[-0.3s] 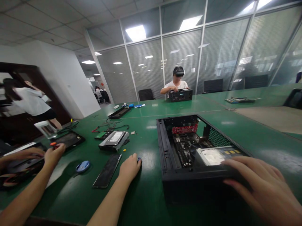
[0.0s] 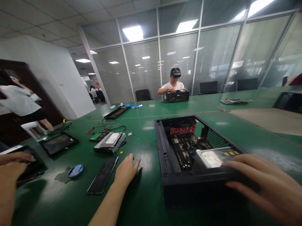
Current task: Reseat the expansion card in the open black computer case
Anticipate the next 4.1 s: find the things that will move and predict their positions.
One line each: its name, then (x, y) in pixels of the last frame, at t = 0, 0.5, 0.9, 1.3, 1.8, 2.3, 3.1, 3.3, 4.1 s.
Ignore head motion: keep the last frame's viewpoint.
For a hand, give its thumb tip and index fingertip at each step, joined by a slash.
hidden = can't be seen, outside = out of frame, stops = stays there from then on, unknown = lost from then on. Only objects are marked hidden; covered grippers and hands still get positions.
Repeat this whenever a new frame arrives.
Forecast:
red expansion card: (183, 131) (181, 130) (179, 131) (178, 133) (179, 125) (177, 126) (174, 128) (174, 129) hidden
right hand: (234, 185)/(224, 165) (184, 130)/(183, 127) (182, 129)/(180, 129) (178, 130)/(176, 131) (179, 124)/(175, 124) (181, 123)/(177, 124) (178, 127)/(176, 125) (178, 128)/(176, 127) unknown

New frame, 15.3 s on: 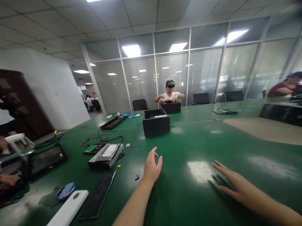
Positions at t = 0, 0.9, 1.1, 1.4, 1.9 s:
black computer case with dark fan: (172, 107) (172, 107) (172, 107) (172, 107) (194, 119)
left hand: (160, 159)/(156, 149) (162, 170)/(159, 164) (162, 170)/(160, 164) (162, 169)/(161, 164) (163, 168)/(161, 163)
right hand: (220, 187)/(213, 166) (231, 187)/(227, 174) (232, 185)/(230, 169) (215, 150)/(215, 134) (191, 123)/(195, 117)

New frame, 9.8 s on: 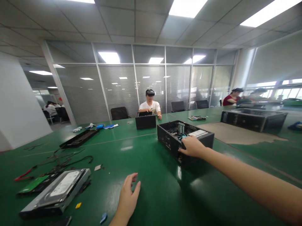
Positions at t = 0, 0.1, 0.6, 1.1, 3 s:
black computer case with teal fan: (184, 141) (186, 146) (192, 192) (191, 189) (191, 189)
left hand: (139, 181)/(139, 174) (140, 180)/(139, 173) (139, 191)/(139, 171) (144, 196)/(141, 174) (115, 204)/(109, 202)
right hand: (179, 149)/(184, 144) (178, 162)/(184, 155) outside (167, 156)/(164, 154) (165, 157)/(164, 157)

